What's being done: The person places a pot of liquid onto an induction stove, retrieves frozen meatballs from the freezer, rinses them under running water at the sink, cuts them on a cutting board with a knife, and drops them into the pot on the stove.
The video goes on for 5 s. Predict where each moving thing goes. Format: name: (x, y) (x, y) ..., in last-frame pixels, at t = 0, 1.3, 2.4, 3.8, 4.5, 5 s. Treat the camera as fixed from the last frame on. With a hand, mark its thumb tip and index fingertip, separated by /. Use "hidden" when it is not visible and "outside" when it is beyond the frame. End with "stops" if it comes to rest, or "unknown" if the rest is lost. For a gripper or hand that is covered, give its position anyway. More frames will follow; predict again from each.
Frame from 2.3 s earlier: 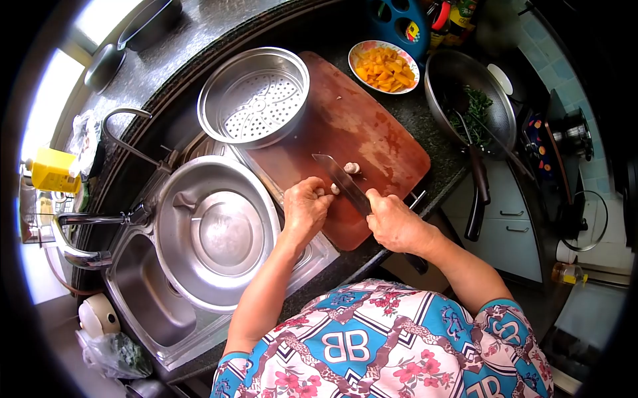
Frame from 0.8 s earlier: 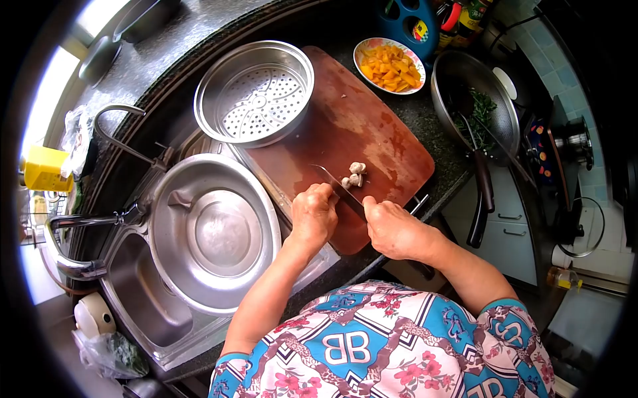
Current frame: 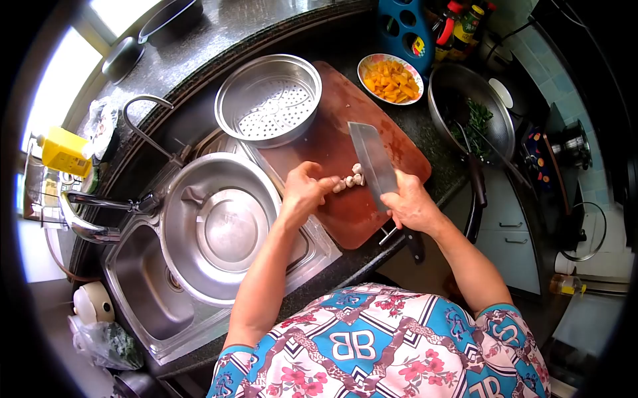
cleaver with black handle: (381, 179) (370, 198) (340, 181) (379, 187) (363, 178) (346, 141)
bunch of small pale meatballs: (351, 179) (351, 179) (351, 179) (360, 175) (346, 162) (351, 168)
left hand: (331, 175)/(323, 175) (329, 195)/(332, 187) (328, 187)/(327, 182) (362, 188)/(356, 171) (361, 172)/(354, 163) (340, 147)/(351, 151)
right hand: (384, 197)/(380, 187) (383, 216)/(386, 210) (367, 211)/(366, 196) (384, 202)/(377, 195) (371, 196)/(367, 185) (372, 185)/(371, 169)

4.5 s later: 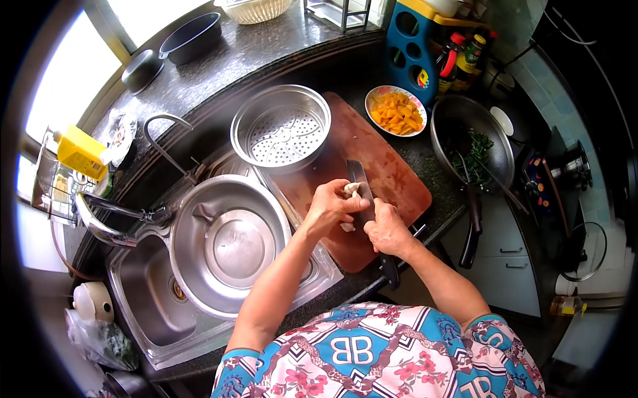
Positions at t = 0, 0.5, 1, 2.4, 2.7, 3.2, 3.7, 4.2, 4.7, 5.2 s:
cleaver with black handle: (366, 207) (352, 172) (342, 163) (381, 191) stops
bunch of small pale meatballs: (351, 191) (355, 197) (356, 197) (306, 216) (321, 239) (359, 276) (518, 263) (549, 217) (564, 187) (572, 167)
left hand: (365, 202)/(359, 192) (346, 177)/(356, 181) (345, 181)/(353, 183) (289, 207)/(301, 200) (304, 224)/(321, 223) (356, 262)/(368, 259) (536, 252)/(540, 250) (603, 160)/(602, 158) (586, 166)/(585, 167) (584, 165)/(582, 166)
right hand: (373, 223)/(369, 213) (374, 214)/(373, 199) (376, 204)/(373, 196) (344, 230)/(345, 225) (330, 235)/(327, 227) (386, 297)/(388, 281) (533, 296)/(543, 285) (550, 269)/(551, 265) (568, 258)/(568, 257) (573, 259)/(573, 259)

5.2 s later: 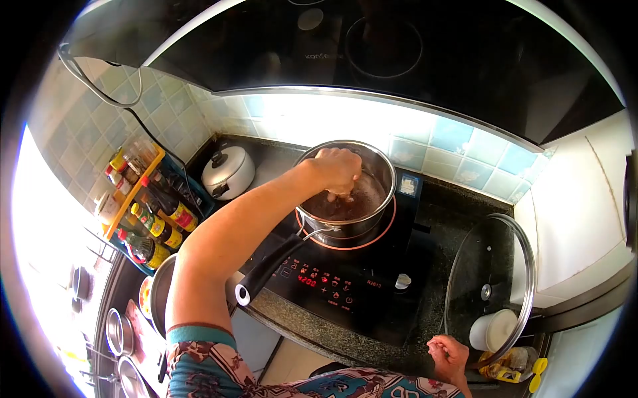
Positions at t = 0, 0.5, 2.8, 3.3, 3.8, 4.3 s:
left hand: (342, 180)/(348, 181) (146, 174)/(160, 178) unknown
right hand: (433, 344)/(433, 342) (418, 354)/(419, 350) unknown

